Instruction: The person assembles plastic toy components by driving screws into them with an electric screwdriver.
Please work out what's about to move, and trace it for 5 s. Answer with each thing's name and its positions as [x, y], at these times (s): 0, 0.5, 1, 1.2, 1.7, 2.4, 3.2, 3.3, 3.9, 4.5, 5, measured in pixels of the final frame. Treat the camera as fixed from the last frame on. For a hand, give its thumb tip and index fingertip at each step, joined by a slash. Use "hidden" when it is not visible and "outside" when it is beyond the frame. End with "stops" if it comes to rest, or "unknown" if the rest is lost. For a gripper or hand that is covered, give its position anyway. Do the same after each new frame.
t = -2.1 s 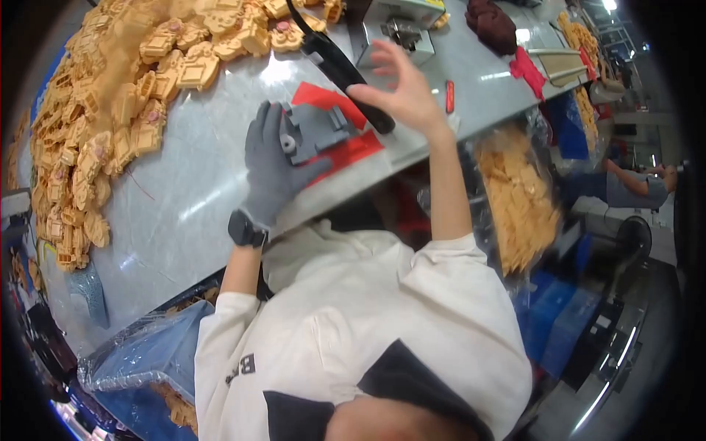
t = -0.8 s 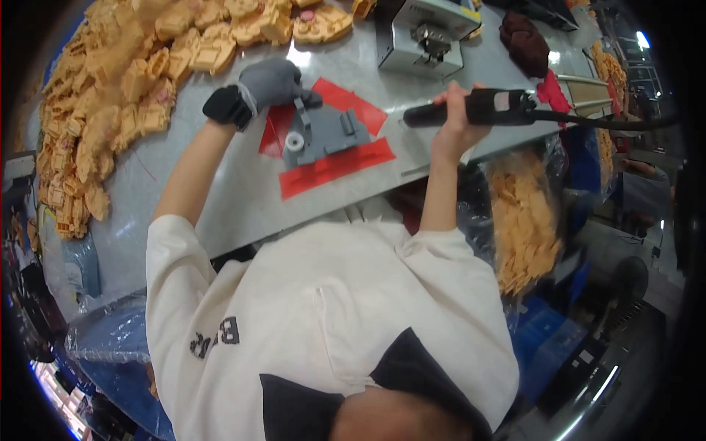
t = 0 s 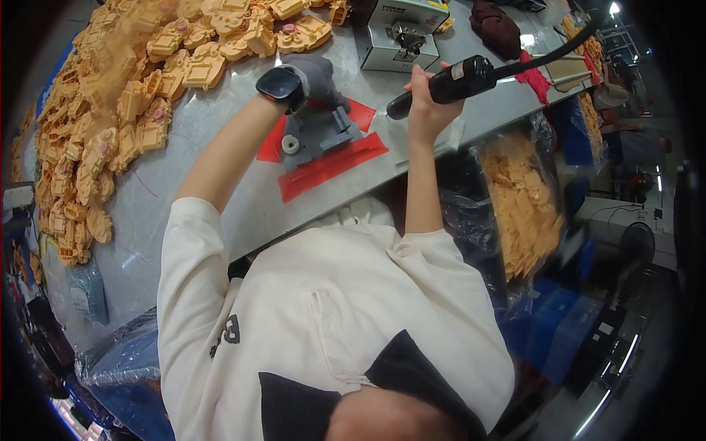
black electric screwdriver: [443, 87] [443, 77] [457, 96] [456, 91] [452, 87] [456, 93] [456, 91] [455, 92] [451, 87] [502, 49] [457, 17]
left hand: [346, 107]/[316, 90] [351, 100]/[326, 83] [344, 114]/[328, 84] [360, 112]/[348, 86] [353, 120]/[337, 88] [298, 216]/[299, 182] [317, 207]/[309, 174] [325, 205]/[319, 172] [379, 186]/[378, 155] [304, 192]/[271, 130] [316, 162]/[295, 94]
right hand: [415, 71]/[440, 66] [412, 66]/[450, 59] [432, 81]/[466, 73] [427, 78]/[462, 69] [424, 72]/[459, 66] [436, 76]/[468, 67] [435, 76]/[461, 66] [433, 76]/[459, 66] [430, 73]/[458, 62] [493, 30]/[519, 22] [435, 8]/outside

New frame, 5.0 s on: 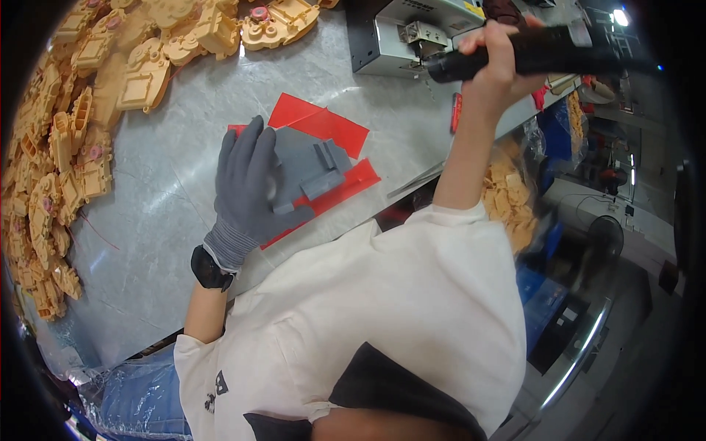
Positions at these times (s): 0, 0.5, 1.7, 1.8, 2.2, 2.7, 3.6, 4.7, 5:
black electric screwdriver: [518, 53] [544, 170] [526, 175] [528, 179] [519, 173] [516, 173] [516, 179] [498, 202] [473, 229]
tan plastic toy housing: hidden hidden [333, 170] [302, 167] [263, 157] [287, 161] [297, 165] [300, 172] [306, 163]
left hand: [298, 199]/[270, 120] [198, 73]/[171, 32] [343, 204]/[343, 143] [344, 178]/[330, 118] [237, 137]/[229, 130] [252, 170]/[244, 181] [297, 201]/[300, 139] [304, 218]/[286, 148] [315, 192]/[317, 132]
right hand: [490, 27]/[526, 16] [545, 161]/[589, 119] [531, 166]/[564, 129] [535, 171]/[564, 137] [527, 165]/[553, 130] [528, 164]/[551, 131] [528, 167]/[555, 131] [494, 197]/[547, 131] [421, 220]/[506, 149]

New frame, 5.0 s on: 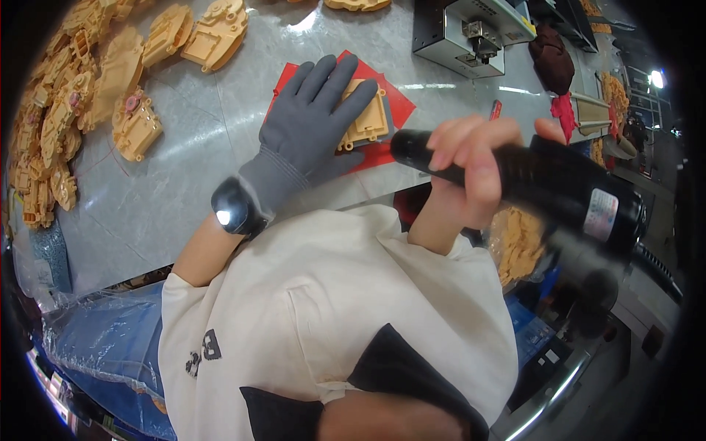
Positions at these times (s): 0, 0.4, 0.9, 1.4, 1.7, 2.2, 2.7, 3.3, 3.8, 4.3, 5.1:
black electric screwdriver: [521, 176] [505, 169] [505, 167] [500, 161] [517, 159] [561, 66] [530, 102] [460, 54] [466, 49] [570, 57] [493, 179]
left hand: [352, 148]/[373, 86] [341, 153]/[344, 95] [339, 156]/[345, 97] [341, 155]/[344, 97] [336, 162]/[340, 94] [331, 158]/[331, 86] [340, 160]/[325, 92] [345, 160]/[320, 94] [334, 158]/[325, 88] [332, 160]/[325, 88] [332, 152]/[323, 85]
right hand: [475, 157]/[551, 112] [445, 152]/[524, 97] [457, 156]/[549, 109] [424, 147]/[482, 95] [474, 140]/[535, 107] [535, 40]/[561, 32] [467, 67]/[522, 13] [365, 55]/outside [357, 58]/[395, 4] [551, 31]/[573, 36] [390, 157]/[453, 92]

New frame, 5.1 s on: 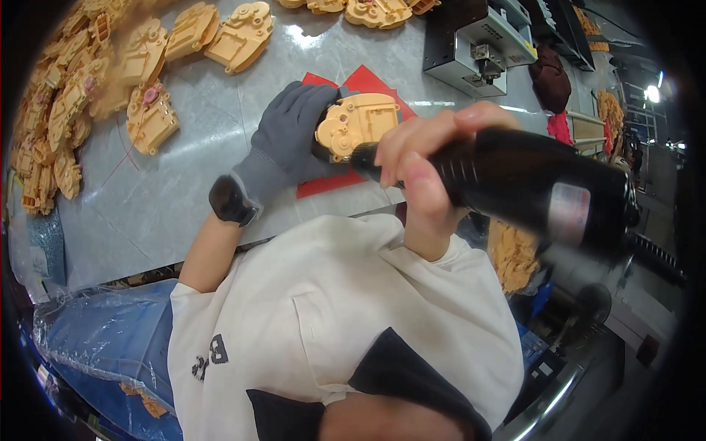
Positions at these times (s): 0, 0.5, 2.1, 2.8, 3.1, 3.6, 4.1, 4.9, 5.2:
black electric screwdriver: [499, 176] [462, 140] [558, 67] [575, 213] [562, 218] [549, 204] [538, 212] [549, 225] [546, 224]
tan plastic toy housing: [356, 126] [356, 123] [363, 132] [364, 125] [370, 131] hidden hidden hidden hidden
tan toy housing with pink gear: [151, 117] [151, 117] [151, 117] [151, 117] [151, 117] [151, 117] [151, 117] [363, 153] [370, 122]
left hand: [342, 158]/[339, 94] [347, 154]/[341, 92] [336, 162]/[351, 93] [294, 135]/[258, 57] [360, 154]/[370, 90] [65, 346]/[49, 350] [144, 222]/[134, 161] [353, 167]/[351, 132] [370, 135]/[354, 62]
right hand: [410, 157]/[468, 104] [365, 136]/[408, 105] [541, 42]/[553, 48] [587, 203]/[611, 185] [575, 224]/[599, 204] [565, 207]/[583, 184] [552, 209]/[571, 186] [560, 219]/[579, 205] [557, 220]/[576, 205]

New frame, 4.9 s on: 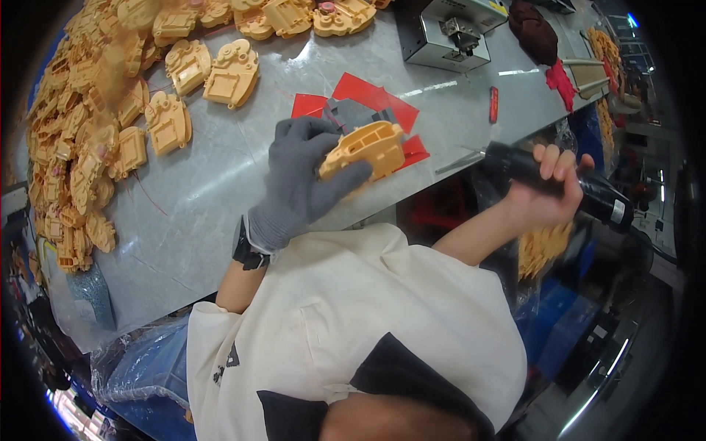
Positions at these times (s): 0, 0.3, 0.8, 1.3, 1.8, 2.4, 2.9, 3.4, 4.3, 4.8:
black electric screwdriver: [560, 183] [557, 183] [555, 173] [525, 152] [491, 129] [474, 112] [502, 115] [539, 46] [439, 164] [425, 163]
tan toy housing with pink gear: [362, 154] [360, 124] [366, 135] [363, 128] [358, 131] stops
left hand: [356, 169]/[346, 138] [363, 137]/[327, 75] [364, 163]/[350, 110] [396, 160]/[375, 91] [343, 176]/[333, 121] [351, 170]/[344, 118] stops
right hand: [570, 174]/[587, 155] [567, 176]/[584, 155] [565, 167]/[582, 139] [506, 145]/[536, 93] [436, 121]/[469, 84] [430, 119]/[448, 63] [483, 108]/[500, 67] [518, 33]/[530, 22] [381, 167]/[421, 117] [357, 166]/[383, 122]

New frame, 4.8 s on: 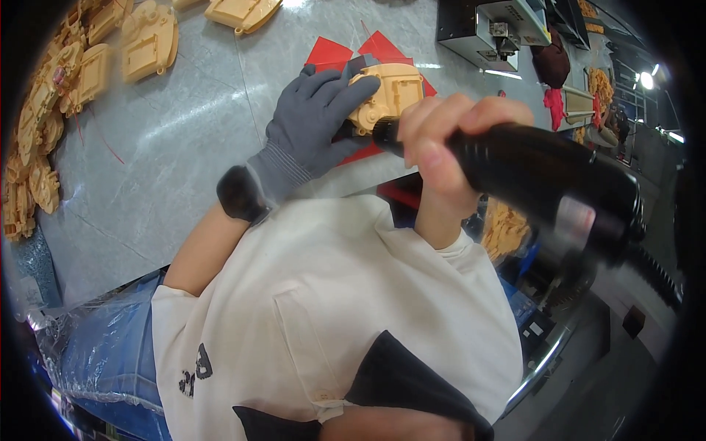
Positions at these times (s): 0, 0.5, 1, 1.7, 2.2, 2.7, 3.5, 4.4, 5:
black electric screwdriver: [510, 168] [547, 149] [539, 150] [528, 149] [535, 150] [579, 61] [577, 73] [535, 52] [528, 63]
left hand: [360, 139]/[376, 81] [361, 137]/[375, 83] [361, 137]/[375, 81] [359, 138]/[374, 81] [363, 137]/[378, 78] [364, 139]/[376, 80] [361, 139]/[367, 74] [364, 135]/[357, 69] [369, 141]/[362, 70]
right hand: [424, 143]/[477, 110] [532, 133]/[564, 92] [509, 126]/[544, 92] [489, 134]/[543, 96] [508, 138]/[553, 95] [574, 44]/[583, 43] [564, 50]/[579, 48] [452, 31]/outside [426, 40]/[469, 15]

